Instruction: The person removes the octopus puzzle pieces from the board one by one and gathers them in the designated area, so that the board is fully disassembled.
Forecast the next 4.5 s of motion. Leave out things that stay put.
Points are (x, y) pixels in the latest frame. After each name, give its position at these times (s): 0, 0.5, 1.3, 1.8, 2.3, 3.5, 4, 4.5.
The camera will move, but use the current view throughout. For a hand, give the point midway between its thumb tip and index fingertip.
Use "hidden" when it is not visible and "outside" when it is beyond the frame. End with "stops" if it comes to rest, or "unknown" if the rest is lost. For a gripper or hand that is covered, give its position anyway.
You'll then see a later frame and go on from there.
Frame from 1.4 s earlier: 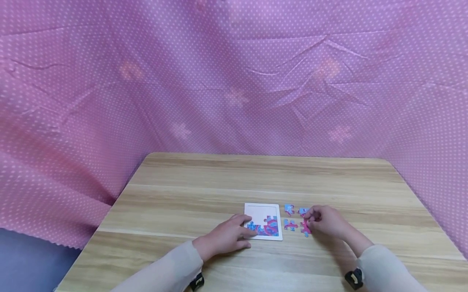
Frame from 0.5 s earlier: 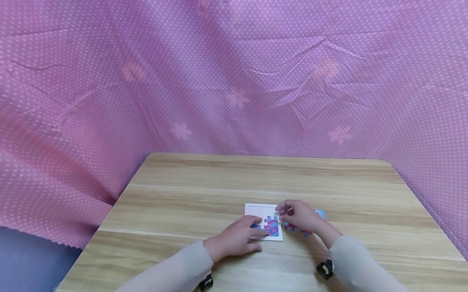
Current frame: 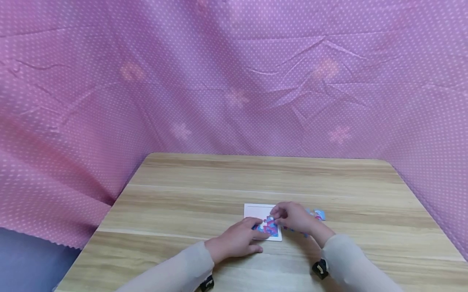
blue and pink puzzle edge piece: (271, 221) (266, 216) (278, 210) (298, 215) (315, 225) (316, 228) stops
right hand: (270, 218) (266, 213) (276, 208) (296, 214) (311, 223) (297, 219) (268, 216) (250, 220)

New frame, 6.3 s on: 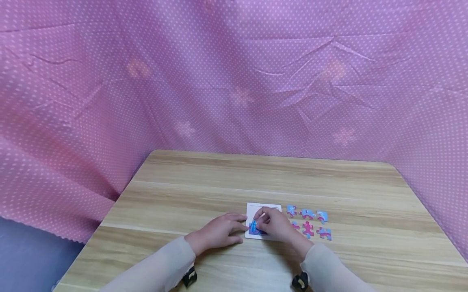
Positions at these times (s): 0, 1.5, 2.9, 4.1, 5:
mostly blue puzzle corner piece: (254, 228) (279, 229) (289, 243) stops
purple and pink puzzle edge piece: (263, 231) (263, 231) (263, 231) (262, 231) (303, 241)
right hand: (252, 222) (279, 223) (265, 225) (259, 227) (298, 236)

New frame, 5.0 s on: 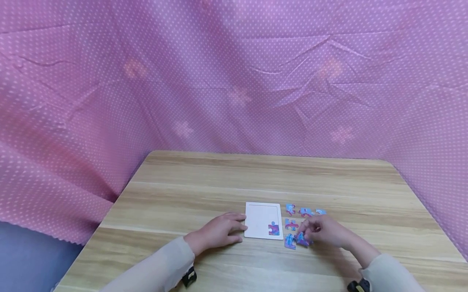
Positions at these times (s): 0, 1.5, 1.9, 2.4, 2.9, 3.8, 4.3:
pink and blue puzzle corner piece: (274, 230) (274, 230) (274, 231) (272, 226) (286, 222) (323, 246) (326, 249)
right hand: (298, 234) (270, 224) (268, 224) (268, 222) (282, 216) (317, 239) (321, 243)

